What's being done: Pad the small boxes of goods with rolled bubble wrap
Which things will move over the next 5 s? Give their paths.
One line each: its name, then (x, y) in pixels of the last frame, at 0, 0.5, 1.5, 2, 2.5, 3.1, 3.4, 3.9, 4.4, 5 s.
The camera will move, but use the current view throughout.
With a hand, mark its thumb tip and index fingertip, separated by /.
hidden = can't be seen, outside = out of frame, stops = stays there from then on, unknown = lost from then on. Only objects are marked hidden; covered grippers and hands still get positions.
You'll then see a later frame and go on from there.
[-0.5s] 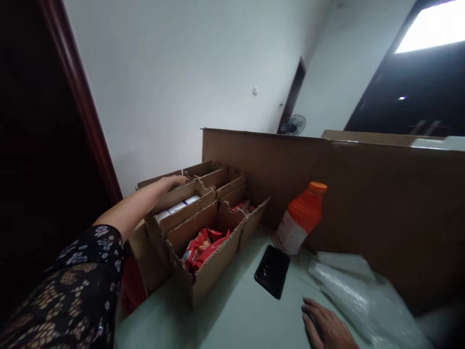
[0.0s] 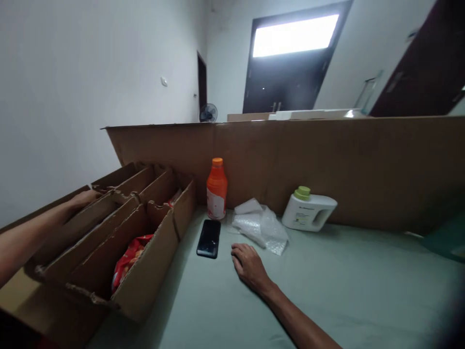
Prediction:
long bubble wrap strip: hidden (201, 182) (269, 211) stops
left hand: (113, 199)/(109, 201) (215, 189)/(213, 191) (136, 164)/(131, 161) unknown
right hand: (235, 257)/(230, 257) (232, 260)/(230, 260) (232, 254)/(230, 253) (233, 255)/(229, 255) (233, 261)/(230, 260) (236, 265)/(232, 261) (235, 262)/(230, 256) (226, 263)/(226, 254) (234, 297)/(226, 278) (207, 262)/(208, 243)

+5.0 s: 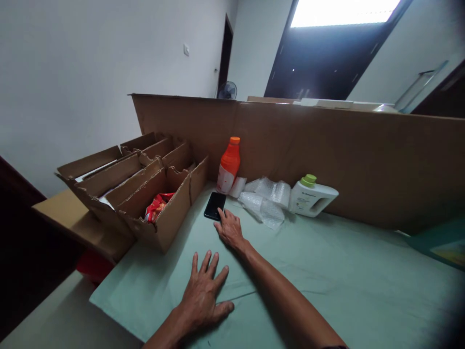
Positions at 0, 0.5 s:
left hand: (234, 309)/(229, 268) (242, 343)/(250, 300)
right hand: (215, 222)/(217, 209) outside/(275, 344)

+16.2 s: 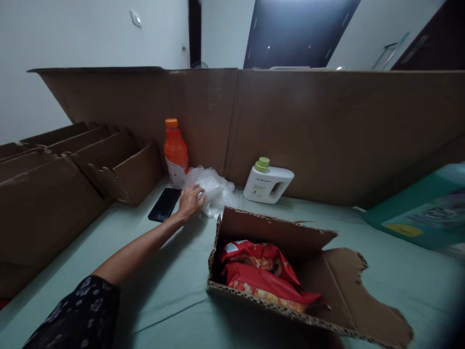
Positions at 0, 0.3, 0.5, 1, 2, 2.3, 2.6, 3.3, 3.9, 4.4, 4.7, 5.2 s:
small cardboard box of red snack packets: hidden hidden (271, 272) (267, 282) (267, 237) stops
long bubble wrap strip: (209, 189) (186, 203) (162, 261) (162, 261) (151, 269) (111, 293) (127, 313) (149, 346) outside outside outside (165, 306)
left hand: (206, 195)/(205, 190) (163, 205)/(168, 204) (133, 243)/(132, 230) (210, 301)/(216, 274) (129, 267)/(134, 259) (98, 259)/(113, 250) (86, 239)/(113, 235) (146, 240)/(157, 231) (175, 235)/(175, 220) (163, 332)/(182, 318) (166, 328)/(185, 315) (142, 318)/(161, 287)

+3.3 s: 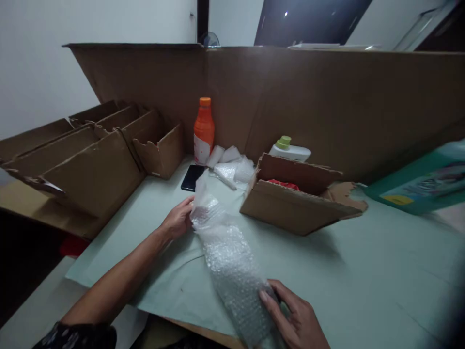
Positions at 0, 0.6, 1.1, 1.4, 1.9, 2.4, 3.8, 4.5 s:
long bubble wrap strip: (227, 254) (236, 263) (236, 269) (237, 271) (228, 237) (225, 239) (232, 272) (233, 285)
left hand: (198, 200)/(199, 197) (212, 201)/(209, 190) (215, 262)/(228, 254) (217, 260)/(229, 253) (205, 249)/(218, 230) (226, 296)/(229, 266) (219, 287)/(227, 267) (226, 285)/(217, 255)
right hand: (261, 292)/(254, 285) (269, 291)/(257, 274) (257, 310)/(246, 295) (279, 310)/(257, 290) (238, 242)/(237, 229) (243, 274)/(233, 270) (240, 297)/(233, 276) (239, 297)/(238, 268)

